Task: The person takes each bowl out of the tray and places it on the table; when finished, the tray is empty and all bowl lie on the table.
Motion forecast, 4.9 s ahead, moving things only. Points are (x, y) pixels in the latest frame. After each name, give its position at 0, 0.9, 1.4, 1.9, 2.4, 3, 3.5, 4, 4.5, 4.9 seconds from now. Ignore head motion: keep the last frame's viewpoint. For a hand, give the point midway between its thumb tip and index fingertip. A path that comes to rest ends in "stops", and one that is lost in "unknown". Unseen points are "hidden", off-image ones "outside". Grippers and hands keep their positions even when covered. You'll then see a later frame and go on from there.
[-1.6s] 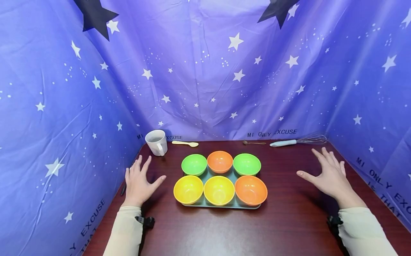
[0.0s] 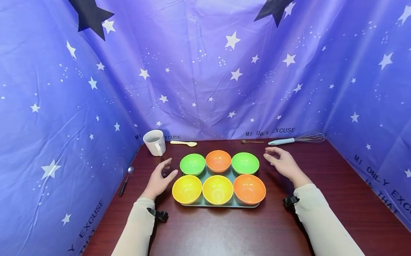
green plastic bowl: (245, 164) (245, 164) (245, 164) (245, 162) (251, 158) (260, 157) (262, 161) stops
right hand: (269, 152) (260, 158) (259, 159) (260, 158) (266, 154) (276, 154) (277, 157) (278, 160) (278, 159) (280, 155)

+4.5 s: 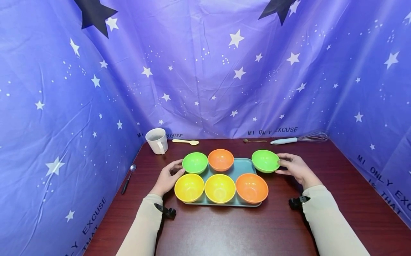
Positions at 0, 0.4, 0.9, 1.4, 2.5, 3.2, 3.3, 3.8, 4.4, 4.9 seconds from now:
orange plastic bowl: (221, 160) (221, 160) (221, 160) (221, 160) (221, 160) (220, 160) (220, 160) (222, 159) (227, 150) (234, 143)
right hand: (280, 159) (283, 155) (281, 143) (264, 135) (233, 147) (231, 155) (231, 155) (233, 154) (239, 146) (245, 139)

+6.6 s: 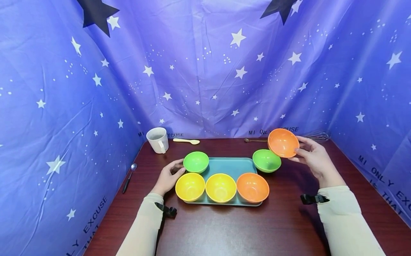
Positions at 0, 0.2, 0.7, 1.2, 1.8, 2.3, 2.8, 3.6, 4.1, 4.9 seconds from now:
orange plastic bowl: (283, 143) (287, 144) (297, 150) (298, 156) (296, 160) stops
right hand: (297, 143) (301, 144) (310, 150) (311, 157) (310, 161) (309, 160) (310, 161) (314, 155) (308, 144) (269, 138)

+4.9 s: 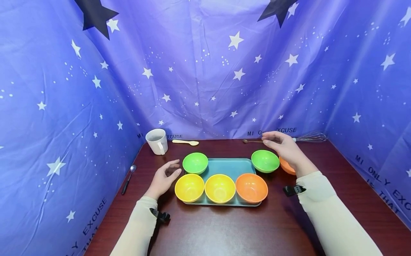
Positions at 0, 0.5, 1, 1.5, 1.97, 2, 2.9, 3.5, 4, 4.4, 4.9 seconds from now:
green plastic bowl: (195, 164) (195, 164) (195, 164) (195, 164) (195, 164) (195, 164) (195, 164) (195, 163) (196, 160) (197, 154) (203, 151)
left hand: (182, 166) (182, 175) (184, 184) (184, 188) stops
right hand: (267, 138) (249, 135) (234, 134) (222, 140) (212, 145) (211, 146) (205, 152) (206, 157) (207, 154) (208, 149) (215, 144)

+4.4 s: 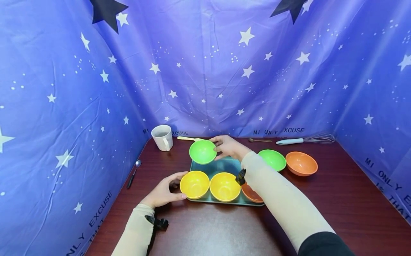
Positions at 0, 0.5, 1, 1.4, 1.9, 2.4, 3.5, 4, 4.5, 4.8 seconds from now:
green plastic bowl: (203, 152) (210, 149) (229, 146) (256, 143) (286, 140) (309, 138) (333, 147) (336, 155) (336, 160) (336, 163)
right hand: (214, 147) (221, 142) (242, 140) (269, 140) (300, 138) (324, 137) (346, 149) (352, 158) (353, 163) (356, 166)

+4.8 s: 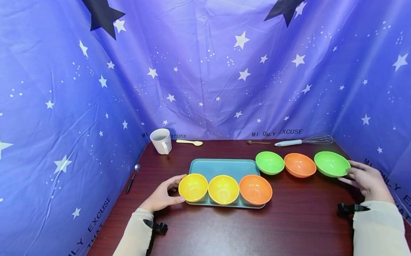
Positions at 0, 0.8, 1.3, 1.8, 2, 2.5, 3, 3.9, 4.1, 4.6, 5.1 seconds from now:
right hand: (354, 167) (354, 169) (355, 169) (357, 159) (361, 153) (335, 141) (308, 147) (276, 172) (271, 177) (265, 184) (263, 189)

